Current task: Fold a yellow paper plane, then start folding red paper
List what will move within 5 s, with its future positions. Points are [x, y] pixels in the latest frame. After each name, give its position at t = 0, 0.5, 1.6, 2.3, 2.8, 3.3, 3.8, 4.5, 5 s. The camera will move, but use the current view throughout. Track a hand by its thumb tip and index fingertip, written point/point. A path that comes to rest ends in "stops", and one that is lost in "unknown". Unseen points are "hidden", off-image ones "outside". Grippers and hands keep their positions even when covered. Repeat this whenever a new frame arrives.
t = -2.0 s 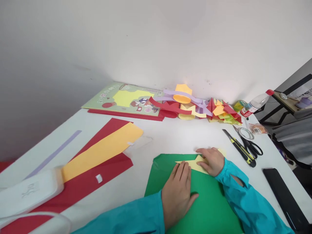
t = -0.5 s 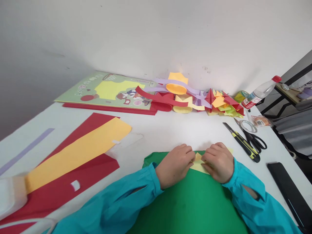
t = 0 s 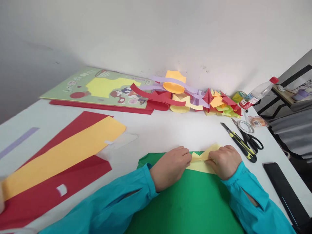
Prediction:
pale yellow paper plane: [204, 162] [206, 161] [194, 159] [202, 155] [202, 157] stops
left hand: [189, 161]/[186, 167] [189, 160]/[187, 167] [182, 163]/[178, 169] [179, 173]/[174, 174] [178, 176]/[173, 177] [177, 174]/[175, 174] [175, 169]/[173, 168] [188, 193]/[190, 177] [170, 169]/[174, 164]
right hand: [208, 158]/[213, 161] [216, 156]/[213, 155] [196, 159]/[199, 167] [194, 170]/[196, 175] [197, 174]/[193, 168] [196, 173]/[193, 167] [196, 172]/[194, 169] stops

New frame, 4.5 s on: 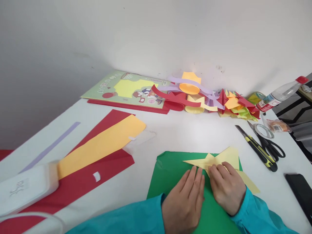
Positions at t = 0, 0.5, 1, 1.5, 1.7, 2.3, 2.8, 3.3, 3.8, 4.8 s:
left hand: [203, 194]/[204, 178] [187, 168]/[189, 163] [185, 161]/[182, 162] [188, 163]/[182, 165] [189, 162]/[184, 164] [190, 160]/[183, 164] [188, 156]/[183, 159] [189, 158]/[184, 160] [191, 163]/[185, 167] [203, 191]/[201, 168]
right hand: [211, 175]/[208, 173] [210, 174]/[207, 173] [210, 174]/[209, 175] [210, 173]/[209, 174] [211, 171]/[209, 170] [212, 168]/[211, 169] [212, 168]/[211, 169] [211, 168]/[211, 169] [211, 168]/[211, 169] [212, 171]/[209, 169]

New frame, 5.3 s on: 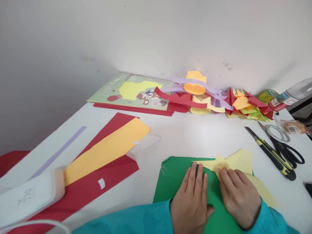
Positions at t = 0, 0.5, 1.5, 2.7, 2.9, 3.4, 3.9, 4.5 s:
left hand: [216, 206]/[207, 174] [209, 202]/[208, 174] [209, 205]/[213, 176] [215, 206]/[213, 174] [212, 204]/[213, 175] [208, 202]/[213, 174] [211, 204]/[210, 174] [220, 209]/[216, 173]

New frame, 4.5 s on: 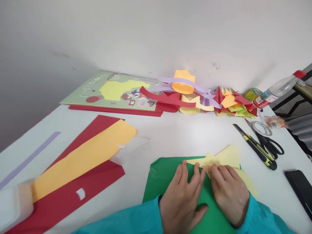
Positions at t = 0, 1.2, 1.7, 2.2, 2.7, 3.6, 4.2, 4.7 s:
left hand: [210, 204]/[206, 170] [210, 204]/[198, 172] [206, 203]/[203, 171] [205, 202]/[203, 171] [206, 201]/[204, 170] [212, 204]/[202, 169] [212, 204]/[202, 168] [210, 201]/[194, 168]

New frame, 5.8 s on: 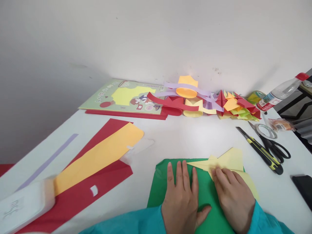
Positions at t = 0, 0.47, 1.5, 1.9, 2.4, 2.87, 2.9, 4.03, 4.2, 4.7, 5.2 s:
left hand: [212, 204]/[196, 169] [210, 203]/[204, 174] [217, 205]/[208, 171] [220, 202]/[210, 171] [221, 203]/[211, 172] [221, 203]/[212, 172] [221, 203]/[211, 172] [209, 197]/[204, 173] [209, 196]/[205, 173] [214, 194]/[208, 168] [215, 192]/[210, 171]
right hand: [219, 182]/[212, 172] [218, 182]/[212, 175] [216, 180]/[211, 173] [217, 178]/[210, 172] [216, 178]/[209, 168] [213, 173]/[210, 173] [213, 173]/[210, 173] [216, 177]/[209, 169] [217, 177]/[209, 168] [214, 176]/[207, 168] [218, 176]/[213, 170]

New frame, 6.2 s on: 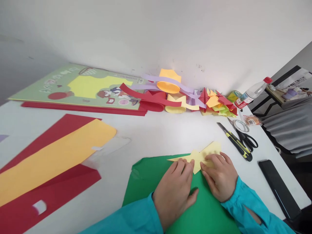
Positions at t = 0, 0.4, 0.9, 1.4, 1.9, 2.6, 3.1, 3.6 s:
pale yellow paper plane: [202, 158] [201, 158] [201, 157] [201, 156] [193, 154] [192, 155] [193, 157] [194, 157]
left hand: [198, 187]/[195, 161] [198, 188]/[195, 161] [200, 190]/[197, 164] [197, 187]/[194, 164] [197, 187]/[188, 164] [195, 183]/[190, 163] [195, 182]/[190, 163] [195, 181]/[190, 162]
right hand: [205, 170]/[200, 166] [203, 168]/[196, 161] [203, 168]/[196, 162] [205, 163]/[198, 161] [199, 161]/[188, 158] [202, 162]/[195, 159] [209, 161]/[203, 158] [217, 158]/[212, 156]

